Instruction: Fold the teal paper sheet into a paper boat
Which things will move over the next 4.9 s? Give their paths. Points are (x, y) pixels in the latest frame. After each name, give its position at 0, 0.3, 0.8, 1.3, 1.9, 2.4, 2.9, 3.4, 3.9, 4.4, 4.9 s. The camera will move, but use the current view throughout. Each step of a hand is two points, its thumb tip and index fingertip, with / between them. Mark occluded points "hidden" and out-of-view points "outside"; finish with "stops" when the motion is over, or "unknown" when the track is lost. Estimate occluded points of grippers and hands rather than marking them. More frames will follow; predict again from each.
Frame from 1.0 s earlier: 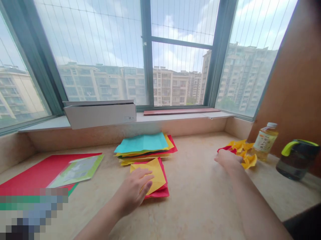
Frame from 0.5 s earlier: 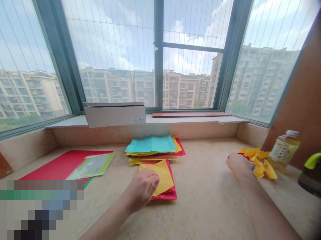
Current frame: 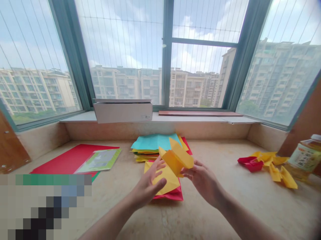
yellow origami paper: (176, 159) (167, 173) (170, 169) (173, 181) (165, 174) (160, 173) (163, 174) (163, 174) (163, 174) (163, 174) hidden
red origami paper: (251, 163) (251, 163) (251, 163) (251, 163) (251, 163) (251, 163) (251, 163) (253, 159) (186, 163) (173, 179) (173, 176)
left hand: (166, 177)/(167, 160) (166, 173)/(168, 170) (164, 169)/(168, 163) (165, 171)/(166, 157) (156, 168)/(155, 156) (166, 185)/(167, 177) (163, 185)/(169, 178) (164, 176)/(166, 179) (165, 175)/(164, 159) (171, 180)/(164, 156) (167, 175)/(151, 151)
right hand: (192, 166)/(188, 167) (177, 185)/(169, 183) (185, 168)/(180, 164) (185, 165)/(179, 166) (176, 175)/(179, 158) (171, 185)/(170, 181) (229, 155)/(229, 154) (248, 164)/(246, 164) (187, 170)/(181, 163) (183, 184)/(175, 172) (185, 179)/(176, 162)

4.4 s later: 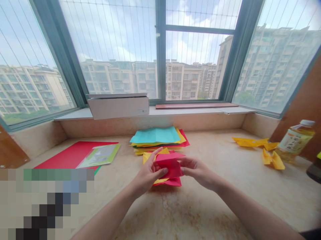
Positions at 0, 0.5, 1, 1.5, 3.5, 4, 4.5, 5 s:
stack of small red and yellow paper squares: (164, 181) (164, 181) (164, 181) (164, 181) hidden (172, 160) (174, 171) (172, 165)
left hand: (168, 169)/(162, 148) (165, 164)/(149, 144) (161, 160)/(145, 144) (162, 160)/(148, 142) unknown
right hand: (180, 171)/(172, 162) (182, 167)/(173, 152) (183, 163)/(178, 155) (182, 158)/(174, 155) (181, 169)/(176, 154) (183, 159)/(184, 150) (182, 160)/(192, 138) (180, 161)/(179, 144)

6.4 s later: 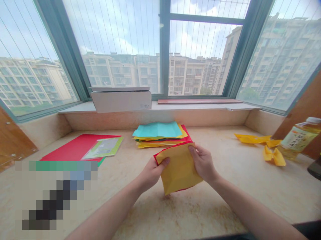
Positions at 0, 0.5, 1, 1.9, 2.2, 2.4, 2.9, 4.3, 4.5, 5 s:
stack of small red and yellow paper squares: (178, 168) (172, 161) (172, 151) (207, 127) (211, 139) (211, 139) (208, 138) stops
yellow origami paper: (274, 155) (274, 155) (274, 155) (274, 155) (274, 155) (274, 155) (274, 155) (170, 162) (170, 160) (172, 164)
left hand: (172, 159)/(175, 152) (165, 151)/(167, 147) (174, 161)/(173, 167) (162, 148)/(165, 159) (164, 150)/(167, 162) (166, 151)/(167, 162) (168, 152)/(168, 162) (175, 166)/(174, 153) (172, 160)/(171, 154) (172, 163)/(167, 155)
right hand: (190, 148)/(183, 148) (183, 151)/(178, 151) (183, 150)/(182, 153) (212, 132)/(210, 139) (218, 140)/(221, 138) (210, 142)/(210, 142) (224, 139)/(223, 137) (178, 159)/(173, 160) (181, 154)/(178, 156) (181, 159)/(176, 166)

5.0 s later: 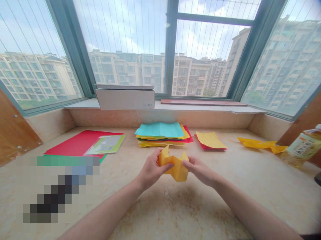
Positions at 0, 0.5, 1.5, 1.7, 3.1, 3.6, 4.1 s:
yellow origami paper: (173, 165) (175, 159) (172, 152) (172, 162) (208, 140) (211, 139) (211, 139)
left hand: (174, 164)/(169, 155) (170, 156)/(166, 147) (165, 150)/(167, 146) (163, 148)/(165, 150) (164, 150)/(164, 160) (165, 153)/(163, 163) (164, 155)/(163, 165)
right hand: (183, 160)/(178, 167) (185, 154)/(180, 157) (185, 151)/(182, 156) (184, 154)/(182, 159) (205, 146)/(206, 142) (240, 138)/(243, 134) unknown

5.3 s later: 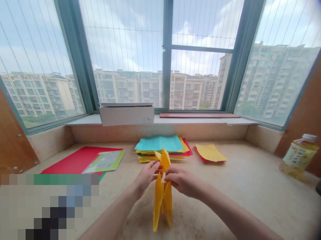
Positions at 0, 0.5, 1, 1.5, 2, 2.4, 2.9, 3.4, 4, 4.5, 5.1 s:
yellow origami paper: (164, 161) (162, 165) (168, 166) (168, 174) (167, 173) (175, 180) (172, 161) (174, 164) (208, 148) (209, 153) (209, 153)
left hand: (160, 162)/(164, 164) (164, 168)/(163, 164) (169, 170)/(170, 171) (162, 165)/(162, 161) (160, 161)/(162, 161) (166, 165)/(167, 168) (169, 171)/(171, 176) (171, 173)/(173, 175) (165, 165)/(166, 172) stops

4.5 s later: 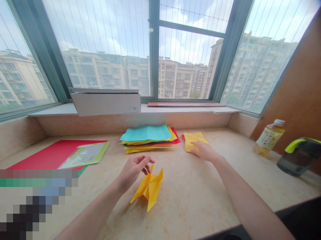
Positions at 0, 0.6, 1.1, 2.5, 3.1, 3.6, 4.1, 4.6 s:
yellow origami paper: (149, 187) (149, 187) (149, 187) (142, 182) (149, 198) (153, 183) (161, 166) (162, 164)
left hand: (153, 157)/(154, 164) (152, 156)/(154, 164) (152, 156)/(153, 164) (147, 167)/(146, 166) (156, 177)/(150, 186) (154, 163)/(154, 170) (155, 162)/(158, 157) (156, 163)/(161, 161)
right hand: (190, 151)/(190, 143) (196, 151)/(193, 145) (204, 141)/(197, 137) (188, 144)/(183, 141) (164, 183)/(161, 178) (169, 167)/(167, 170) (176, 152)/(175, 154) (177, 146)/(175, 148)

